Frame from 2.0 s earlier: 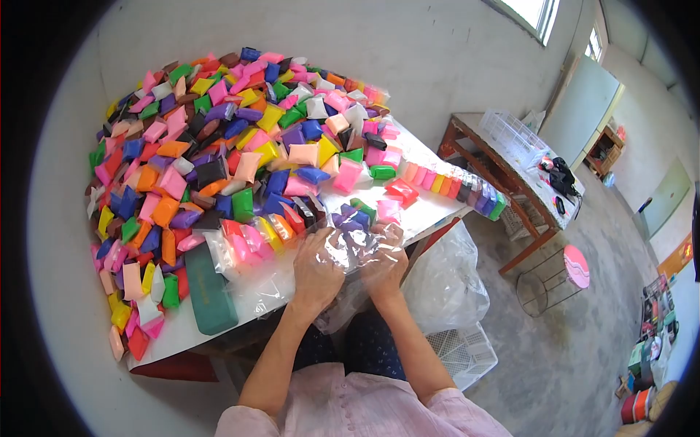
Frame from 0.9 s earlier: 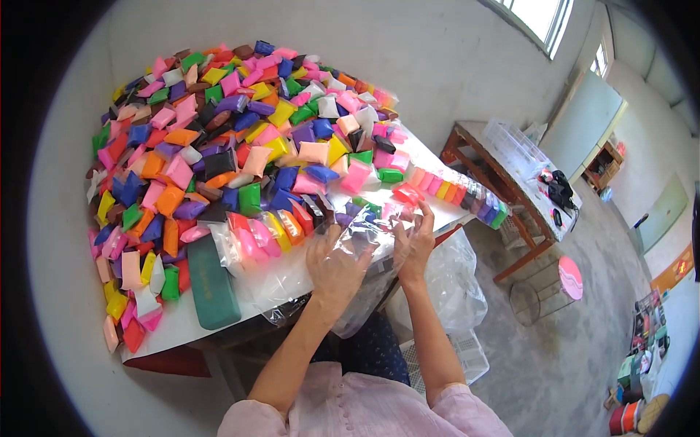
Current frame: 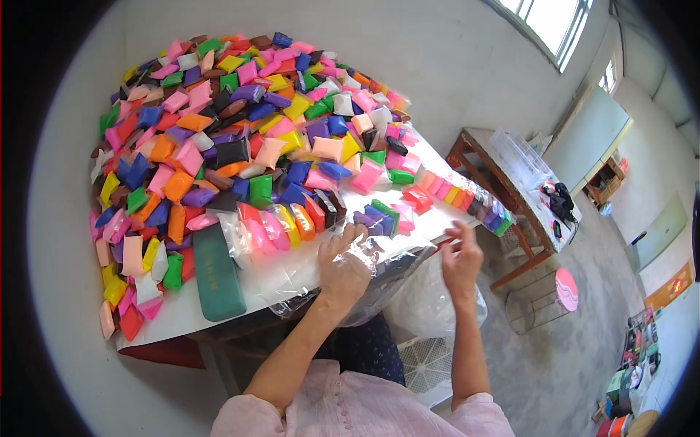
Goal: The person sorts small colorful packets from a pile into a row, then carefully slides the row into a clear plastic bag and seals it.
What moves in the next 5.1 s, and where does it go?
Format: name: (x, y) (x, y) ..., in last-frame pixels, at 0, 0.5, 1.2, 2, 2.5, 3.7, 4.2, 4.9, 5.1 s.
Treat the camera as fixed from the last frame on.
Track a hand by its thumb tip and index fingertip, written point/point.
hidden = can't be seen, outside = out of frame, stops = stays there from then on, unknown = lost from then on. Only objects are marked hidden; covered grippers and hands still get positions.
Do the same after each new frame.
clear plastic bag: (348, 268) (330, 269) (329, 270) (338, 266) (342, 264) (354, 253) (349, 249) (303, 264) (314, 256)
bunch of red, brown and black packets: (326, 210) (326, 210) (327, 213) (386, 334) (380, 255) (353, 227) (353, 221) (349, 223) (348, 224)
left hand: (373, 251)/(361, 231) (376, 248)/(362, 228) (375, 248)/(360, 221) (367, 248)/(365, 233) (351, 241)/(349, 228) (341, 257)/(338, 240) (351, 246)/(341, 232) (359, 257)/(348, 234) (361, 261)/(350, 238)
right hand: (448, 238)/(450, 226) (305, 196)/(337, 187) (315, 218)/(334, 194) (389, 331)/(388, 306) (377, 255)/(386, 232) (354, 257)/(374, 239) (364, 258)/(379, 249) (292, 221)/(324, 205) (264, 229)/(293, 213)

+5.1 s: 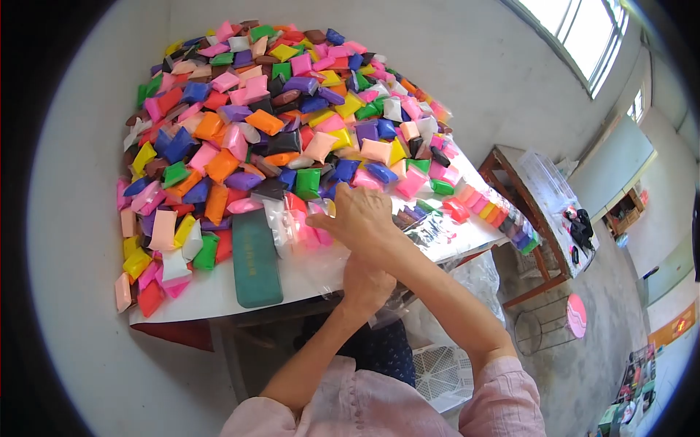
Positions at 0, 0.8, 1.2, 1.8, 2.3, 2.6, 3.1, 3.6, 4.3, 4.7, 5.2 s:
clear plastic bag: (355, 253) (361, 258) (372, 253) (384, 253) (390, 250) (386, 247) (379, 241) (382, 239) (376, 238) (377, 240) (363, 242)
bunch of pink, yellow and orange packets: (326, 215) (333, 223) (371, 192) (405, 262) (373, 241) (365, 240) (364, 233) (368, 229) stops
bunch of white, peach and pink packets: (290, 228) (290, 228) (290, 228) (290, 228) (290, 228) (290, 228) (290, 228) (290, 228) (286, 217) (289, 223) (310, 206)
left hand: (402, 264)/(393, 241) (390, 260)/(391, 243) (390, 248)/(386, 238) (384, 222)/(382, 237) (361, 252)/(349, 234) (361, 257)/(348, 242) (352, 260)/(346, 246) (362, 257)/(349, 242) (372, 270)/(353, 246) (374, 273)/(359, 251) (362, 261)/(355, 248)
right hand: (314, 222)/(343, 209) (323, 226)/(344, 206) (369, 197)/(389, 168) (407, 270)/(414, 247) (367, 260)/(388, 238) (363, 264)/(383, 247) (365, 260)/(389, 252) (380, 272)/(392, 258) (266, 241)/(300, 216) (279, 245)/(301, 220) (302, 216)/(330, 189)

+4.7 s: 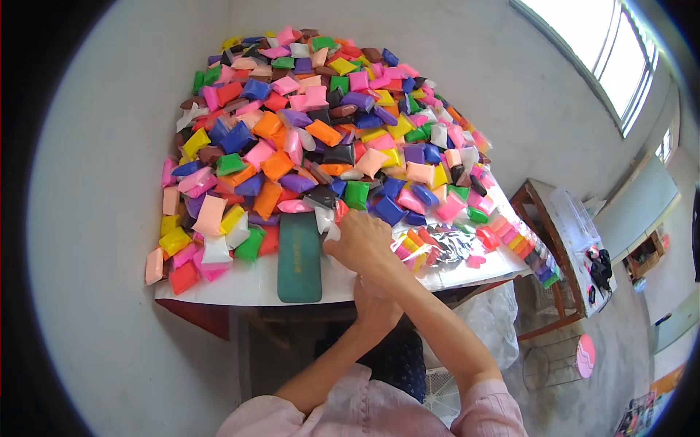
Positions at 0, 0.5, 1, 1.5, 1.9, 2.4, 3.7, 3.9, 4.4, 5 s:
bunch of white, peach and pink packets: (337, 229) (364, 216) (423, 309) (411, 292) (405, 272) (398, 267) (374, 253) stops
left hand: (408, 286)/(398, 264) (400, 274)/(395, 261) (390, 259)/(390, 248) (380, 253)/(390, 242) (371, 252)/(395, 245) (384, 285)/(376, 260) (351, 272)/(346, 272) (353, 268)/(347, 267) (359, 259)/(358, 246) (351, 260)/(348, 243)
right hand: (325, 248)/(348, 228) (358, 224)/(384, 203) (421, 310)/(434, 283) (412, 296)/(420, 273) (403, 277)/(426, 249) (387, 276)/(418, 248) (365, 268)/(399, 248) (367, 274)/(393, 254) (367, 272)/(396, 251) (368, 272)/(398, 250)

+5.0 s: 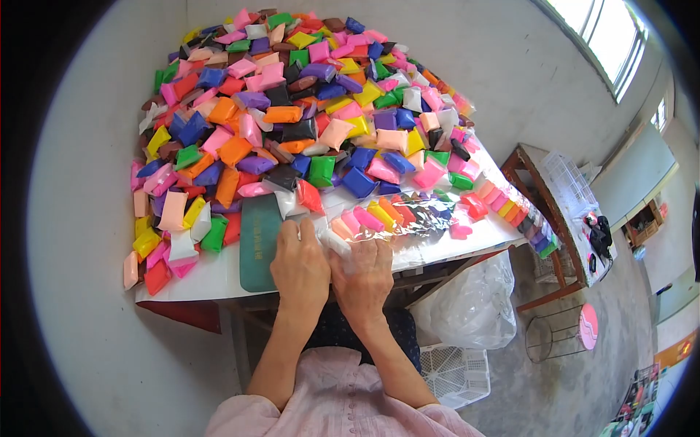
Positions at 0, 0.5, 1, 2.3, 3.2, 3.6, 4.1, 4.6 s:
clear plastic bag: (374, 232) (380, 229) (383, 225) (391, 227) (397, 226) (394, 230) stops
left hand: (314, 241)/(308, 223) (315, 229)/(310, 218) (320, 245)/(313, 236) (330, 251)/(311, 237) (337, 255)/(314, 237) (328, 249)/(315, 242) (325, 251)/(316, 240) (330, 255)/(308, 233)
right hand: (336, 253)/(364, 226) (328, 249)/(360, 223) (331, 248)/(353, 234) (449, 239)/(463, 232) (448, 233)/(464, 210) (442, 228)/(453, 214) (442, 243)/(459, 220) (446, 244)/(455, 225)

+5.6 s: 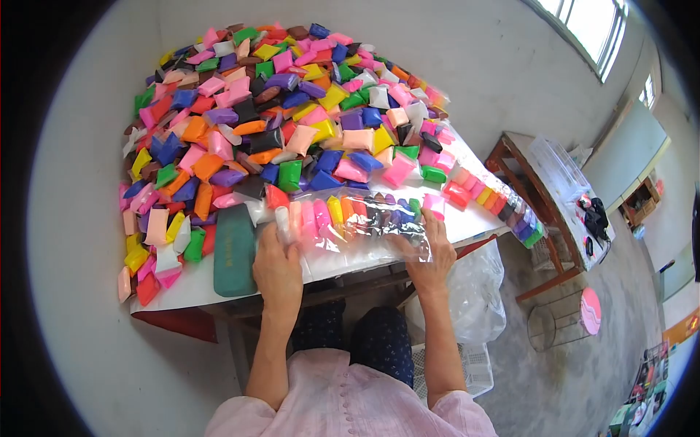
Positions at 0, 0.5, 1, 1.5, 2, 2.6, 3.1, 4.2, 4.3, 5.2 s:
left hand: (294, 246)/(275, 225) (299, 262)/(268, 201) (302, 243)/(288, 207) (377, 316)/(384, 280) (378, 293)/(411, 255) (377, 290)/(403, 250) (377, 290)/(407, 249) (286, 264)/(255, 243) (289, 262)/(255, 241) (290, 251)/(274, 249)
right hand: (388, 236)/(425, 208) (386, 240)/(421, 199) (384, 235)/(418, 202) (394, 257)/(401, 222) (409, 244)/(402, 220) (383, 248)/(377, 223) (386, 257)/(381, 228) (448, 244)/(452, 222) (425, 265)/(444, 231) (402, 238)/(424, 222)

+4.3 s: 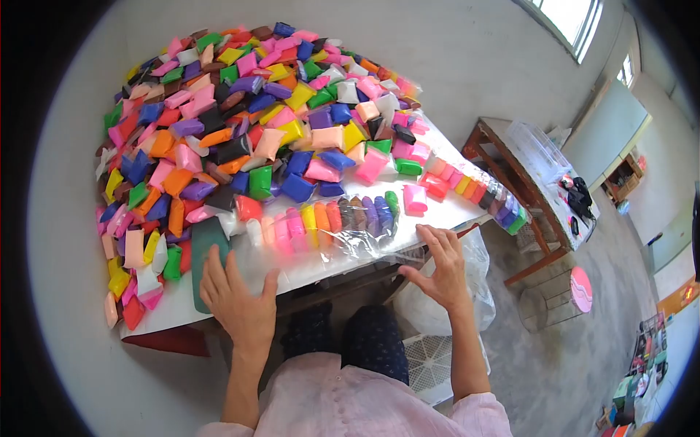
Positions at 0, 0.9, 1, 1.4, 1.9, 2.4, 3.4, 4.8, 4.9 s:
left hand: (265, 273)/(228, 255) (266, 261)/(250, 260) (266, 261)/(252, 260) (272, 261)/(251, 250) (273, 264)/(228, 237) (265, 259)/(268, 234) (269, 253)/(275, 226) (262, 260)/(254, 258) (262, 262)/(251, 247)
right hand: (406, 262)/(423, 226) (380, 237)/(402, 218) (380, 237)/(403, 220) (378, 238)/(403, 224) (388, 239)/(411, 208) (406, 228)/(393, 209) (405, 222)/(392, 212) (400, 225)/(403, 209) (402, 226)/(403, 208)

